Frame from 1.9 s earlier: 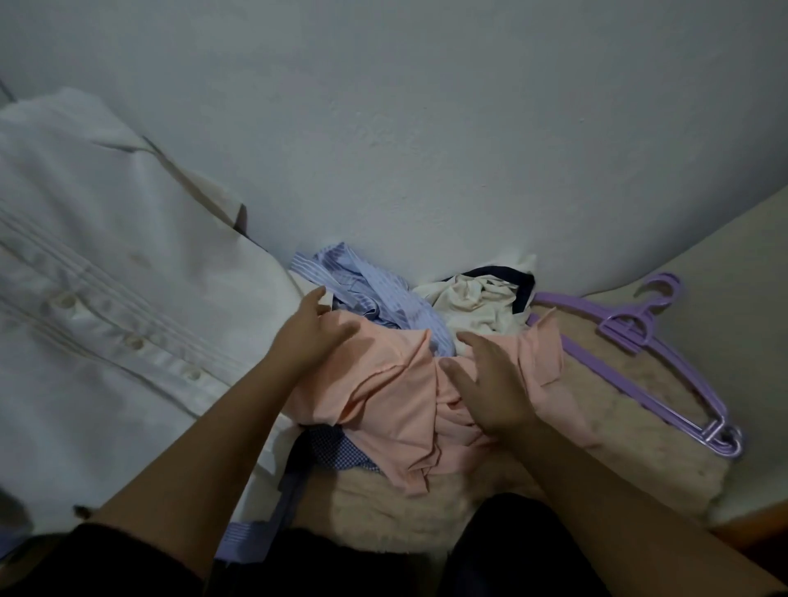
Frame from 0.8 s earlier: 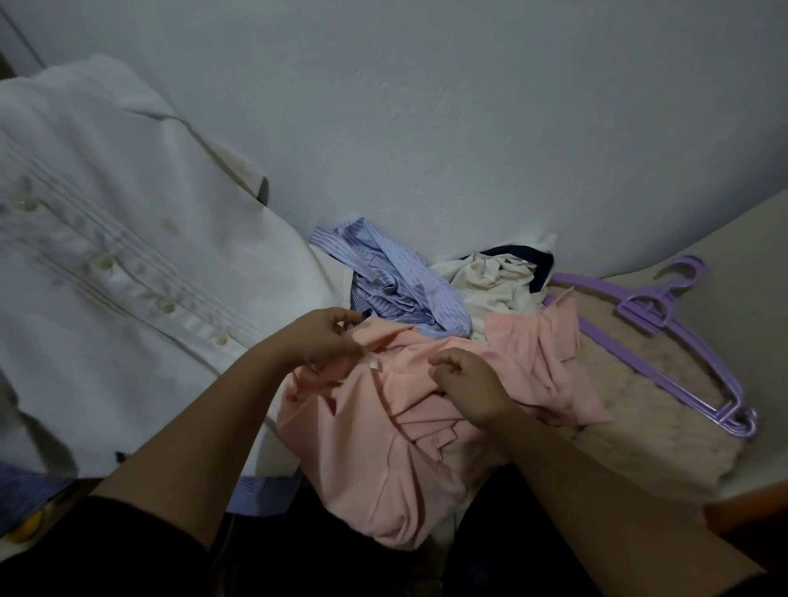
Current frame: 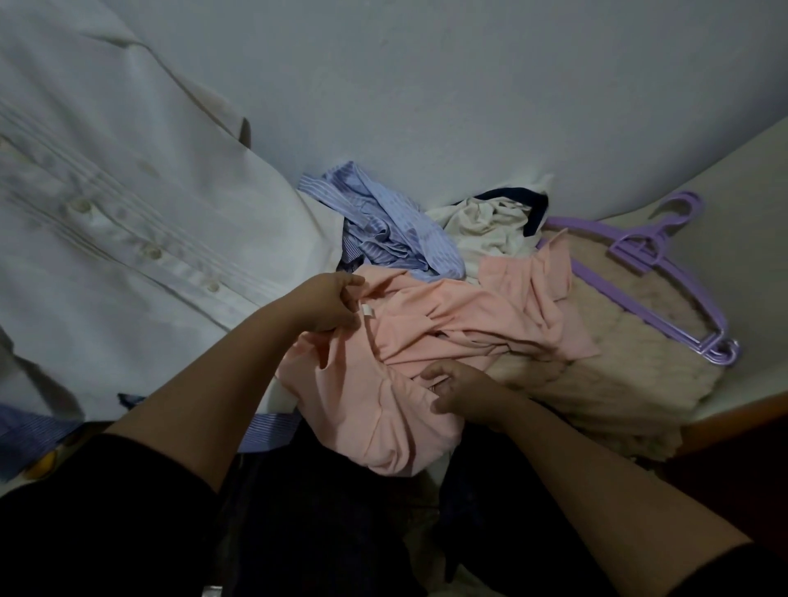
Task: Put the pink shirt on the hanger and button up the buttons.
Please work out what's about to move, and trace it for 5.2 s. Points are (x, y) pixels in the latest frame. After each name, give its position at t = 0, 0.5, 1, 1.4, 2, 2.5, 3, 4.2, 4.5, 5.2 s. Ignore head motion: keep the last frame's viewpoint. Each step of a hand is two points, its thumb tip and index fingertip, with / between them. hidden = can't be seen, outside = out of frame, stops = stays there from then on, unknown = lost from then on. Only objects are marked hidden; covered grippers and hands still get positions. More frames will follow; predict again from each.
pink button-up shirt: (406, 351) (438, 355) (492, 343) (559, 291) (659, 238) (677, 197) (679, 164) (650, 131) outside hidden
left hand: (354, 322)/(364, 280) (433, 298)/(454, 277) (543, 232)/(535, 239) (663, 107)/(665, 89) outside outside outside (392, 18)/outside outside unknown
right hand: (432, 412)/(422, 384) (491, 353)/(473, 342) (674, 209)/(643, 205) (766, 70)/(775, 42) outside outside outside outside unknown

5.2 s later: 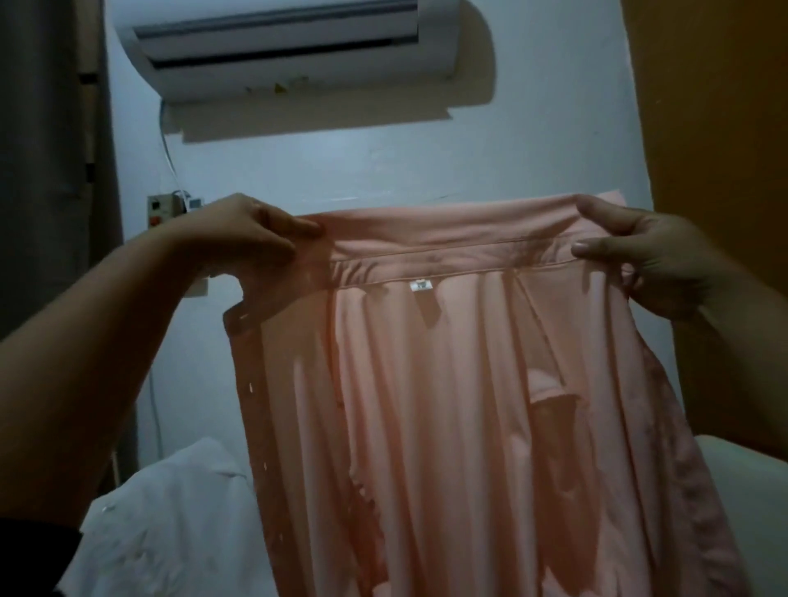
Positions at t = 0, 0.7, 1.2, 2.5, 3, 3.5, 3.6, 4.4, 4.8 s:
pink button-up shirt: (456, 418) outside outside outside outside outside outside outside outside
purple plastic hanger: outside outside outside outside (552, 588) outside outside outside outside
left hand: (298, 250)/(320, 215) (336, 559)/(356, 531) outside/(411, 591) outside outside outside outside outside/(385, 588) outside
right hand: (567, 251)/(567, 204) (502, 568)/(514, 518) outside outside outside outside outside outside outside

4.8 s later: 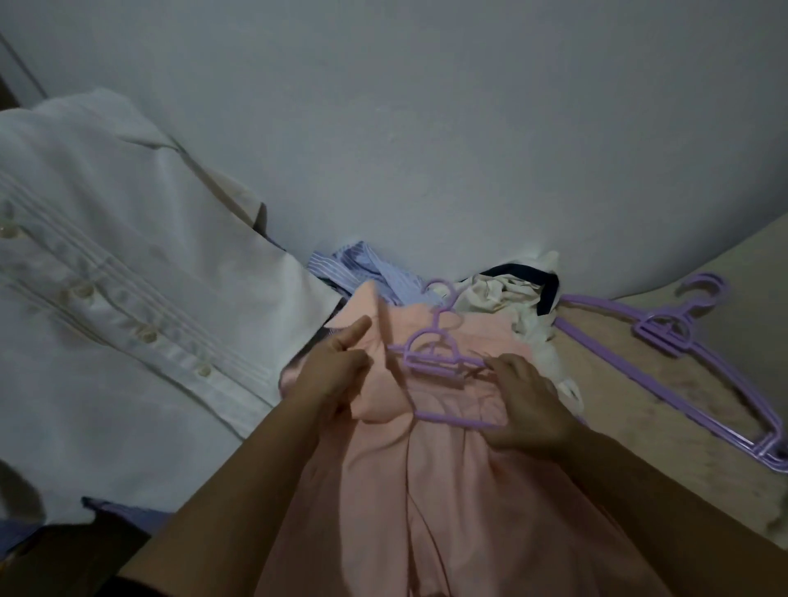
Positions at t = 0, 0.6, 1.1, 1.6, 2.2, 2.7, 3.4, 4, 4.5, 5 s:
pink button-up shirt: (431, 480) (421, 483) (426, 486) (439, 475) (464, 467) (433, 450) (431, 468) (419, 460) (415, 467) (422, 470)
purple plastic hanger: (433, 362) (411, 365) (415, 367) (419, 361) (445, 356) (411, 333) (416, 339) stops
left hand: (362, 363)/(367, 321) (349, 380)/(349, 373) (411, 423)/(405, 344) (412, 410)/(393, 330) (432, 399)/(416, 352) (407, 378)/(392, 315) (425, 397)/(416, 375) (388, 375)/(400, 376) (397, 380)/(407, 370) (391, 376)/(385, 366)
right hand: (474, 430)/(482, 354) (446, 424)/(465, 360) (485, 375)/(494, 355) (517, 356)/(513, 345) (569, 330)/(561, 318) (499, 326)/(488, 314) (434, 416)/(420, 386) (426, 387)/(418, 363) (399, 377)/(410, 365) (435, 366)/(440, 350)

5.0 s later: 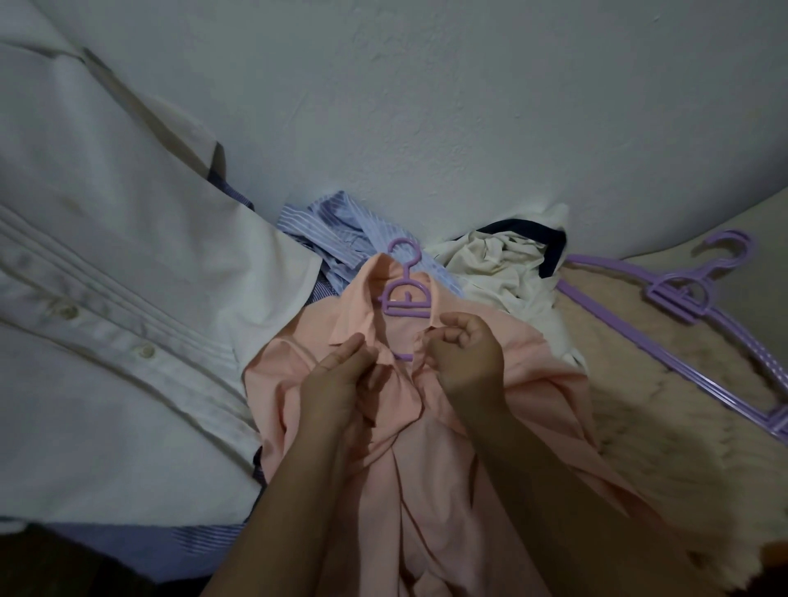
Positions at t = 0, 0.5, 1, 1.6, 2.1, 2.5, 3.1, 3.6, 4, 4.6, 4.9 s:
pink button-up shirt: (412, 443) (415, 446) (415, 449) (413, 448) (415, 445) (426, 467) (430, 487) (415, 474) (408, 485) (423, 490) (420, 491)
left hand: (379, 351)/(371, 338) (407, 368)/(407, 343) (402, 359)/(413, 346) (411, 358)/(415, 343) (403, 355)/(406, 333) (389, 433)/(390, 419) (414, 449)/(398, 422) (390, 427)/(375, 405) (388, 432)/(374, 410) (399, 435)/(387, 415) (410, 442)/(385, 414)
right hand: (429, 337)/(436, 320) (416, 353)/(418, 334) (421, 357)/(425, 342) (422, 353)/(437, 349) (410, 340)/(439, 331) (473, 438)/(479, 425) (444, 437)/(454, 436) (420, 423)/(425, 416) (397, 432)/(425, 399) (427, 432)/(445, 420) (411, 429)/(438, 417)

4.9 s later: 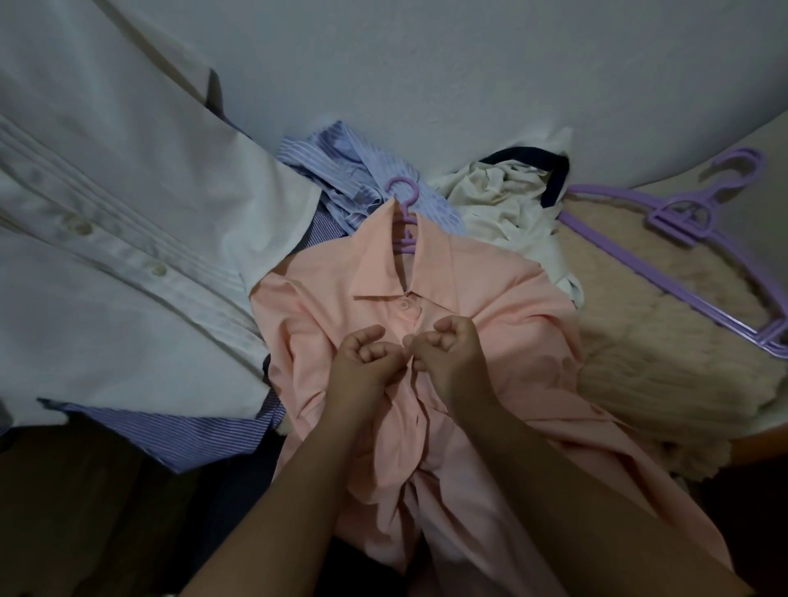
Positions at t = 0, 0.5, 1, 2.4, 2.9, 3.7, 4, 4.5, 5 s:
pink button-up shirt: (416, 394) (410, 392) (410, 376) (449, 347) (445, 351) (441, 351) (434, 350) stops
left hand: (407, 352)/(385, 329) (402, 342)/(389, 324) (356, 295)/(347, 276) (417, 353)/(417, 352) (418, 338)/(428, 323) (435, 334)/(417, 308) (412, 331)/(399, 304) (418, 332)/(413, 308) (425, 334)/(407, 308)
right hand: (408, 341)/(434, 329) (420, 344)/(423, 312) (400, 314)/(394, 304) (483, 354)/(485, 342) (463, 330)/(460, 314) (446, 330)/(458, 315) (447, 330)/(457, 317) (439, 327)/(449, 313) (439, 329)/(448, 322)

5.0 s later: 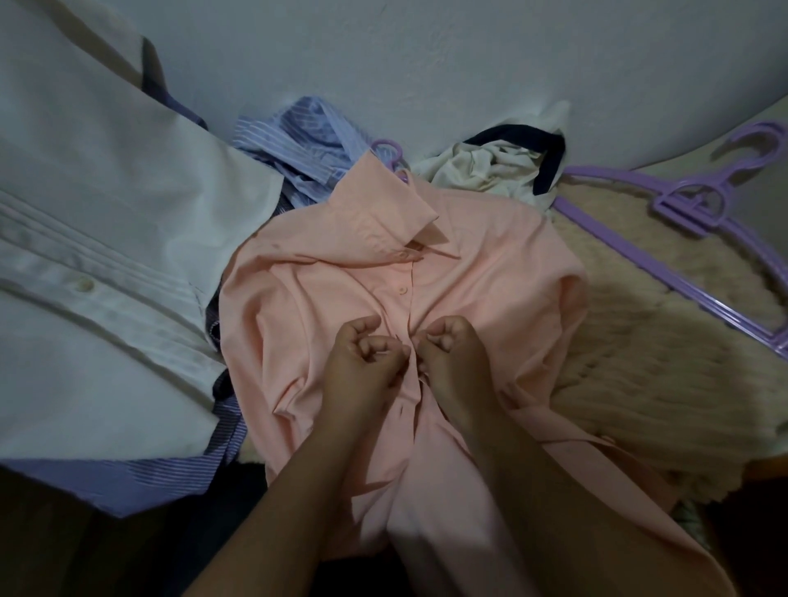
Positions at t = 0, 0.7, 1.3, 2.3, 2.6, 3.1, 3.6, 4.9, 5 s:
pink button-up shirt: (412, 363) (415, 369) (418, 373) (414, 394) (414, 396) (412, 399) (415, 401) (419, 391) (416, 383)
left hand: (401, 347)/(380, 318) (406, 363)/(391, 340) (399, 363)/(382, 347) (391, 428)/(375, 404) (385, 428)/(371, 407) (391, 428)/(379, 406) (400, 438)/(385, 414) (353, 399)/(340, 355) (347, 372)/(330, 334)
right hand: (417, 340)/(426, 334) (419, 349)/(409, 341) (441, 361)/(427, 349) (419, 426)/(421, 406) (413, 431)/(429, 403) (411, 428)/(433, 412) (417, 434)/(401, 435) (442, 399)/(448, 367) (447, 372)/(444, 345)

